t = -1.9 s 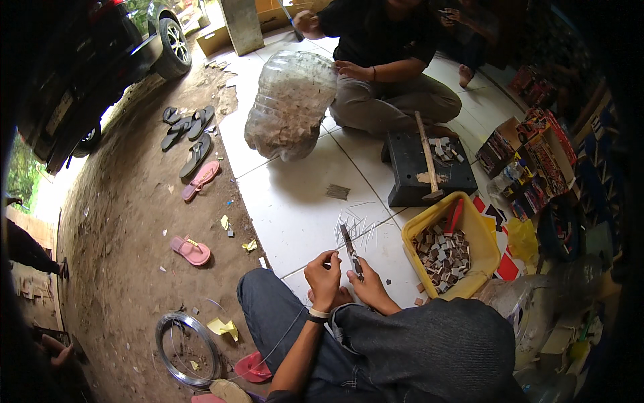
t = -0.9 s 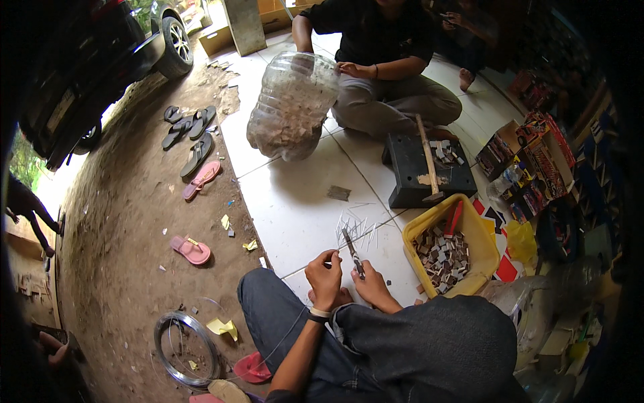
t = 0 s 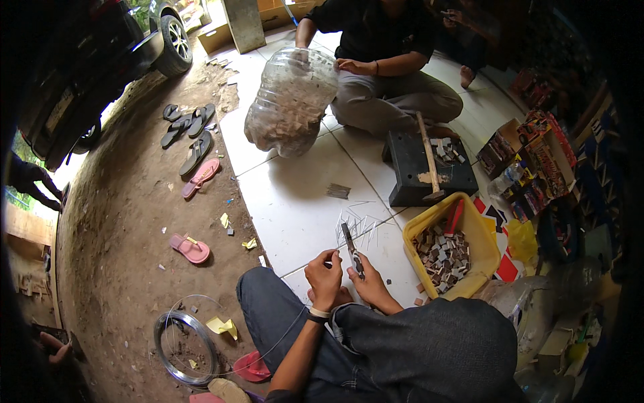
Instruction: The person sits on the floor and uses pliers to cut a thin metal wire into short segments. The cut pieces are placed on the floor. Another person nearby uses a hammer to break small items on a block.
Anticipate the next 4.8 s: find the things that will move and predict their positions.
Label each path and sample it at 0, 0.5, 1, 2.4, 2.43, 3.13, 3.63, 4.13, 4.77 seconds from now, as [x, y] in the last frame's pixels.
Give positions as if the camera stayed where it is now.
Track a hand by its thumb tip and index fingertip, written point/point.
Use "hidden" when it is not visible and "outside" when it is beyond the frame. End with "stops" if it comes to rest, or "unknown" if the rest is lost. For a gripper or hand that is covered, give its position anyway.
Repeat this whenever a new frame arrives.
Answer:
right hand: [348, 269]/[356, 254] [343, 276]/[347, 260] [343, 275]/[348, 259] [350, 272]/[357, 257] [352, 269]/[360, 255] [344, 275]/[351, 255] [343, 276]/[349, 256] [342, 278]/[347, 259] [342, 277]/[347, 266]

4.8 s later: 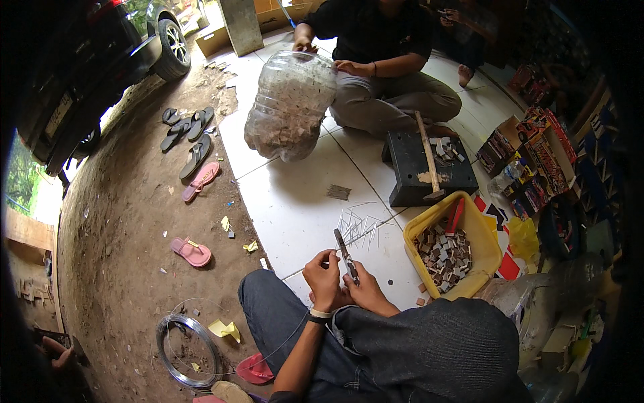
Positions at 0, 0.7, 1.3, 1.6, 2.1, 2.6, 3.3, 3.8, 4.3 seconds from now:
metal pliers: [345, 255] [353, 248] [355, 249] [352, 248] [350, 251] [347, 254] [356, 247] [360, 243] [351, 251]
right hand: [344, 278]/[349, 267] [354, 270]/[361, 254] [353, 267]/[359, 249] [350, 271]/[356, 248] [347, 273]/[353, 251] [346, 277]/[351, 262] [356, 265]/[364, 247] [354, 265]/[361, 251] [348, 272]/[354, 255]

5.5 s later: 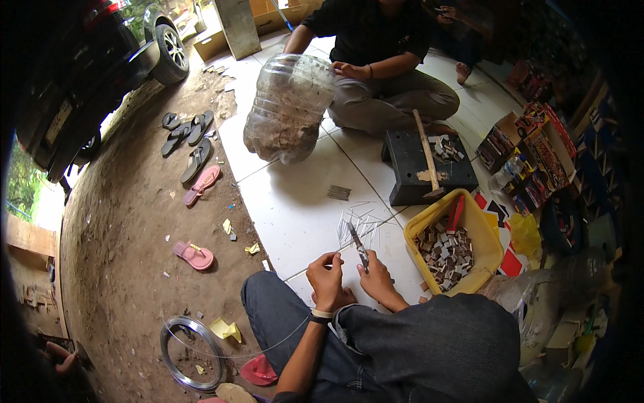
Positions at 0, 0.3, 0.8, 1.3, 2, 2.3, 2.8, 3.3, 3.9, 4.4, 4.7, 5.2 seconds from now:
metal pliers: [358, 247] [349, 257] [353, 250] [350, 255] [348, 252] [358, 242] [357, 247] [349, 258] [348, 259] [349, 258] [359, 244] [367, 271]
thin metal wire: [284, 340] [283, 344] [284, 339] [285, 338] [283, 335] [283, 337] [282, 331] [284, 332] [284, 330] [283, 330] [272, 315] [34, 302]
right hand: [358, 267]/[364, 254] [350, 277]/[353, 261] [351, 272]/[356, 254] [350, 276]/[353, 264] [357, 272]/[363, 264] [356, 262]/[362, 251] [353, 267]/[360, 255] [348, 277]/[351, 259] [349, 278]/[352, 268] [349, 282]/[357, 271] [357, 264]/[364, 253] [368, 291]/[369, 272]

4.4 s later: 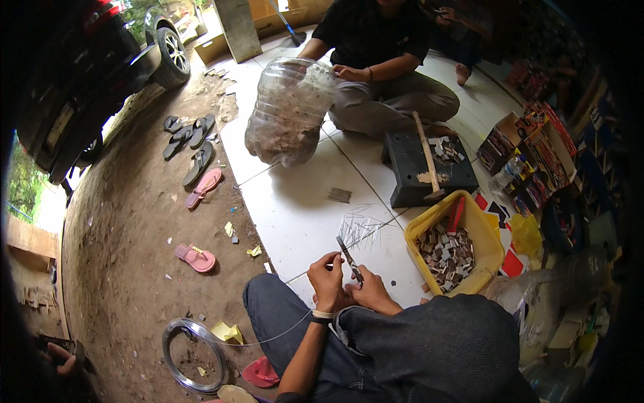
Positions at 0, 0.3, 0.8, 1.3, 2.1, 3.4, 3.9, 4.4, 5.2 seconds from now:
metal pliers: [350, 260] [360, 246] [368, 273] [362, 286] hidden [359, 289] stops
thin metal wire: [285, 331] [274, 317] [36, 303] [116, 104] [273, 372] [285, 334] [297, 321] [289, 311] [278, 302]
right hand: [350, 284]/[358, 273] [359, 266]/[365, 255] [369, 293]/[371, 274] [351, 290]/[343, 275] [297, 328]/[301, 321] [322, 258]/[334, 252] [350, 221]/[357, 218] [351, 198]/[355, 195] [377, 158]/[383, 158]

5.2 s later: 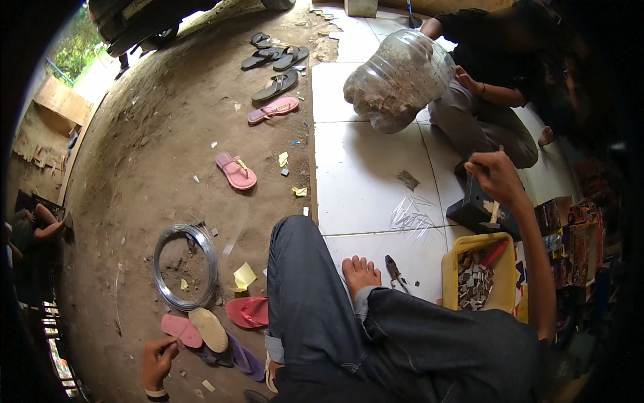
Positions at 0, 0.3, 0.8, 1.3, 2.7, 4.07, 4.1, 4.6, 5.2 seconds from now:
thin metal wire: [327, 252] [276, 241] [338, 264] [335, 282] [316, 278] [337, 267] [338, 266] [343, 245] [366, 229]
left hand: [175, 345]/[179, 349] [206, 338]/[213, 339] [243, 360]/[250, 359] [246, 364]/[253, 361] [208, 358]/[212, 360] [195, 358]/[196, 366] [197, 358]/[198, 364] [297, 291]/[303, 289] [319, 267]/[324, 272]
right hand: [469, 166]/[473, 169] [396, 226]/[387, 219] [287, 343]/[290, 334] [271, 361]/[273, 345] [404, 216]/[406, 203] [453, 181]/[455, 182] [451, 182]/[453, 182] [388, 217]/[391, 211] [367, 252]/[366, 244]

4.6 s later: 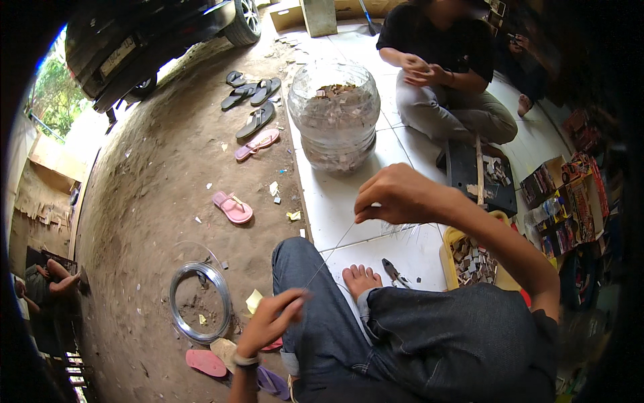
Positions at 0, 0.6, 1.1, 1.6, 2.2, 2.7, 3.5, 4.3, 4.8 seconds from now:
metal pliers: [394, 274] [394, 274] [396, 275] [402, 279] [398, 242] [398, 243] [395, 246] [403, 247] [413, 241]
thin metal wire: [330, 255] [355, 237] [347, 245] [313, 315] [314, 315] [315, 313] [314, 312] [314, 313] [396, 235]
left hand: [298, 304]/[305, 301] [315, 279]/[321, 284] [344, 247]/[350, 252] [366, 243]/[371, 239] [372, 244]/[376, 240] [379, 246]/[383, 241] [378, 244]/[382, 240] [375, 243]/[380, 240] [383, 246]/[385, 244]
right hand: [363, 222]/[366, 216] [363, 259]/[361, 253] [385, 296]/[401, 278] [402, 300]/[418, 294] [392, 267]/[390, 264] [390, 268]/[389, 267] [388, 271]/[389, 269] [396, 268]/[401, 264] [403, 263]/[406, 261]

